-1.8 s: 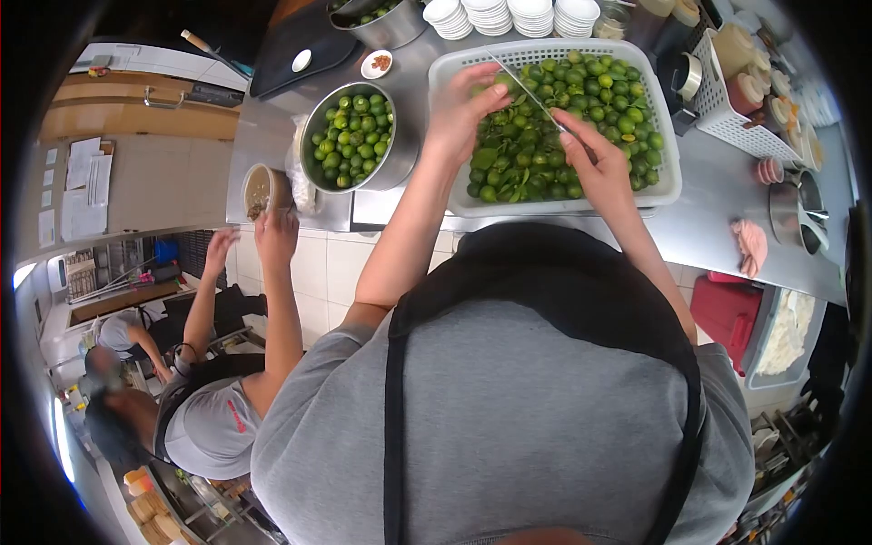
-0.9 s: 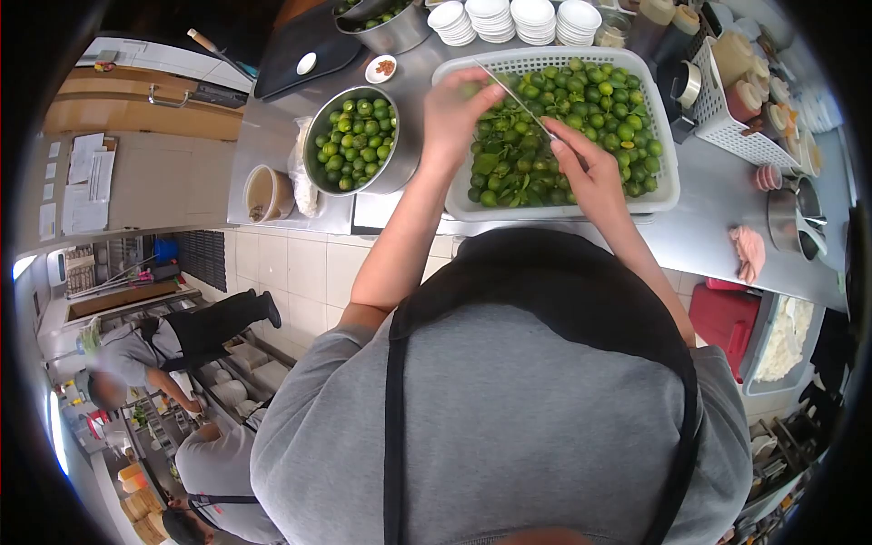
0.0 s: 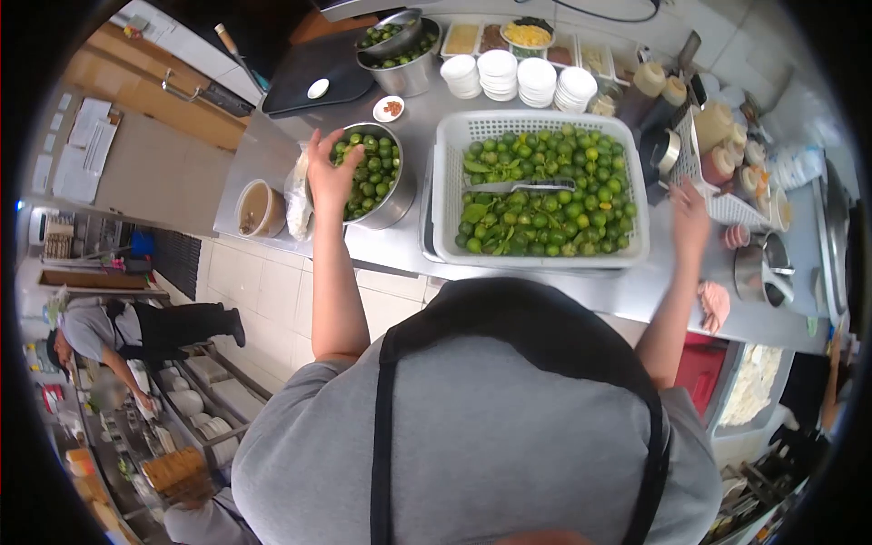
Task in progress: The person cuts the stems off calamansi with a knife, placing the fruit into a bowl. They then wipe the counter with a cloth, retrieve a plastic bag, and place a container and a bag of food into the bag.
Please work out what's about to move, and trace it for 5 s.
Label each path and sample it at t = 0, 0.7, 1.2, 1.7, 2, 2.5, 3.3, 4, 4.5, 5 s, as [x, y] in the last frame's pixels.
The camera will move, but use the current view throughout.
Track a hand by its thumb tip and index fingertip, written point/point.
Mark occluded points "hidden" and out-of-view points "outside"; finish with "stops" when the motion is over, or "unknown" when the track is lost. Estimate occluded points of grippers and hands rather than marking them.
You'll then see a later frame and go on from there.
pink cloth: [713, 304] [607, 168] [517, 165] [555, 139] [528, 154] [516, 184] [508, 176] stops
left hand: [361, 144]/[340, 128] [580, 186]/[591, 157] [530, 170]/[543, 160] [536, 161]/[539, 117] [462, 162]/[467, 137] [317, 194]/[321, 187] [691, 10]/outside unknown
right hand: [673, 193]/[681, 181] [660, 180]/[635, 152] [537, 172]/[540, 141] [537, 157]/[536, 137] [566, 149]/[561, 137] [529, 159]/[531, 148] unknown

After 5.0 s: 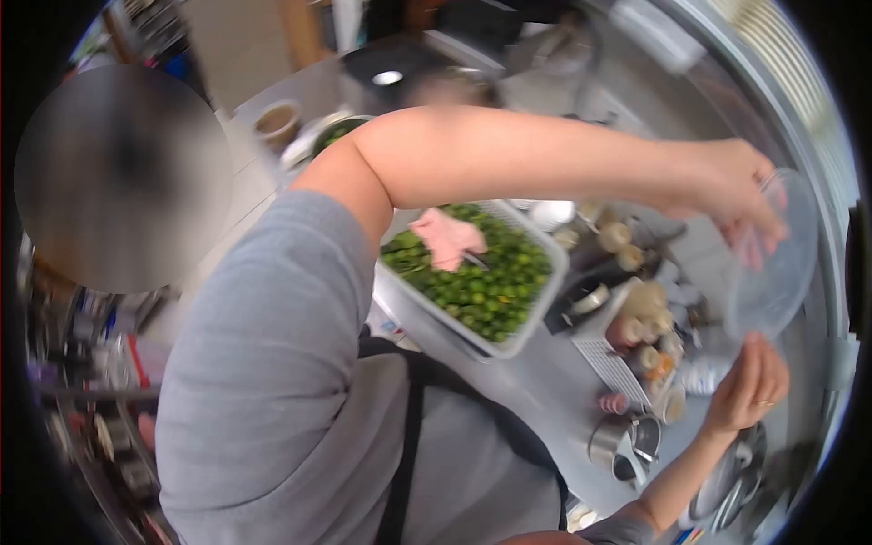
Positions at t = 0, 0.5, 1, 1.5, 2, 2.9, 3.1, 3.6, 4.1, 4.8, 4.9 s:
round clear plastic lid: [773, 256] [369, 103] [267, 111] [267, 110] [268, 108] [280, 114] stops
strip of clear tape: hidden hidden hidden hidden hidden hidden hidden hidden hidden [558, 376] [531, 403]
left hand: [784, 229]/[770, 215] [272, 110]/[282, 94] [241, 110]/[248, 115] [254, 111]/[256, 109] [255, 112]/[256, 108] [274, 100]/[276, 107] [273, 100]/[275, 107] [306, 78]/[307, 75] [548, 340]/[553, 341] [564, 342]/[562, 347] [568, 348]/[563, 348]
right hand: [754, 343]/[762, 332] [426, 91]/[434, 84] [298, 96]/[302, 97] [294, 105]/[301, 102] [293, 104]/[300, 100] [312, 103]/[316, 107] [335, 122]/[337, 123] [478, 139]/[488, 132] [568, 311]/[579, 329] [559, 390]/[558, 381] [512, 440]/[505, 434]

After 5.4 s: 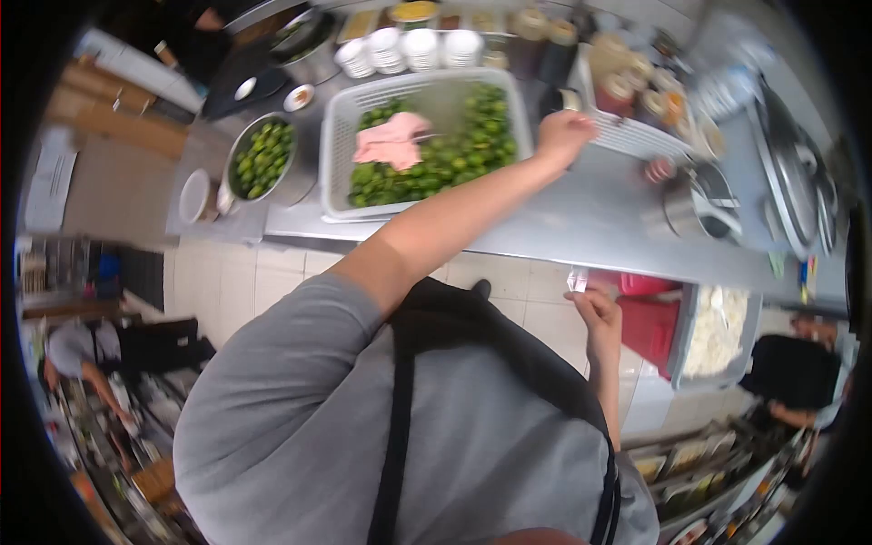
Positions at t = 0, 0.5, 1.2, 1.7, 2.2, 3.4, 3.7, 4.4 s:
strip of clear tape: [576, 211] [206, 183] [202, 199] [209, 199] hidden hidden hidden hidden
thin clear plastic bag: hidden hidden hidden hidden hidden [747, 44] [747, 43] [736, 16]
left hand: [588, 129]/[583, 123] [172, 146]/[168, 138] [194, 182]/[197, 178] [200, 186]/[205, 185] [152, 178]/[156, 176] [311, 91]/[308, 88] [329, 72]/[324, 71] [398, 73]/[396, 65]
right hand: [569, 295]/[564, 296] [252, 231]/[253, 229] [209, 214]/[219, 217] [219, 212]/[228, 204] [263, 130]/[273, 127] [774, 48]/[782, 54] unknown

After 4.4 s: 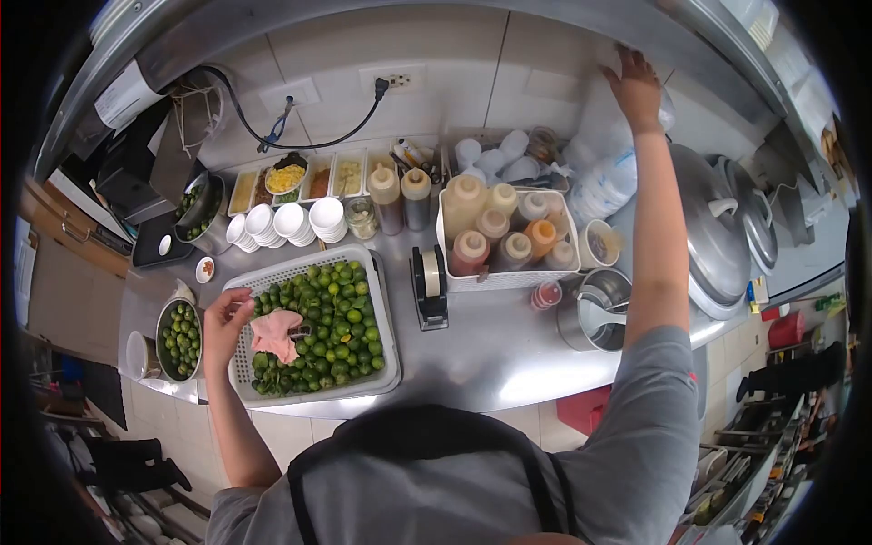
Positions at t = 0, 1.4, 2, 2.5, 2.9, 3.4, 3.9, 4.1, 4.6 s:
pink cloth: [275, 334] [275, 334] [278, 332] [298, 288] [461, 313] [452, 339] stops
thin clear plastic bag: [616, 89] [242, 290] [198, 307] [184, 319] [196, 312] [273, 298] [249, 342] [240, 350] [190, 396]
left hand: [250, 301]/[249, 289] [277, 368]/[251, 337] [201, 326]/[196, 331] [202, 335]/[194, 353] [210, 333]/[200, 351] [286, 363]/[269, 362] [188, 375]/[192, 378] [186, 389]/[176, 382] [157, 437]/[148, 418]
right hand: [623, 56]/[622, 51] [274, 350]/[271, 328] [283, 327]/[284, 317] [310, 248]/[312, 243] [488, 284]/[490, 277] [277, 347]/[282, 327] [267, 320]/[261, 311] [234, 337]/[230, 330] [193, 402]/[193, 396]

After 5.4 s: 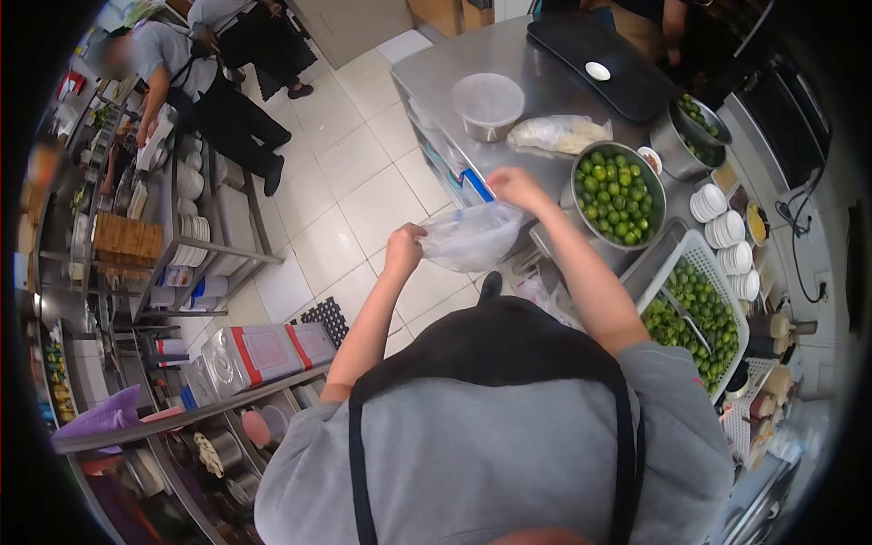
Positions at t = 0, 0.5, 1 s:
thin clear plastic bag: [470, 236] [474, 186] [469, 132]
left hand: [414, 239]/[424, 231] [424, 174]/[438, 161] [436, 118]/[450, 109]
right hand: [497, 184]/[490, 181] [502, 138]/[497, 132] [505, 114]/[516, 117]

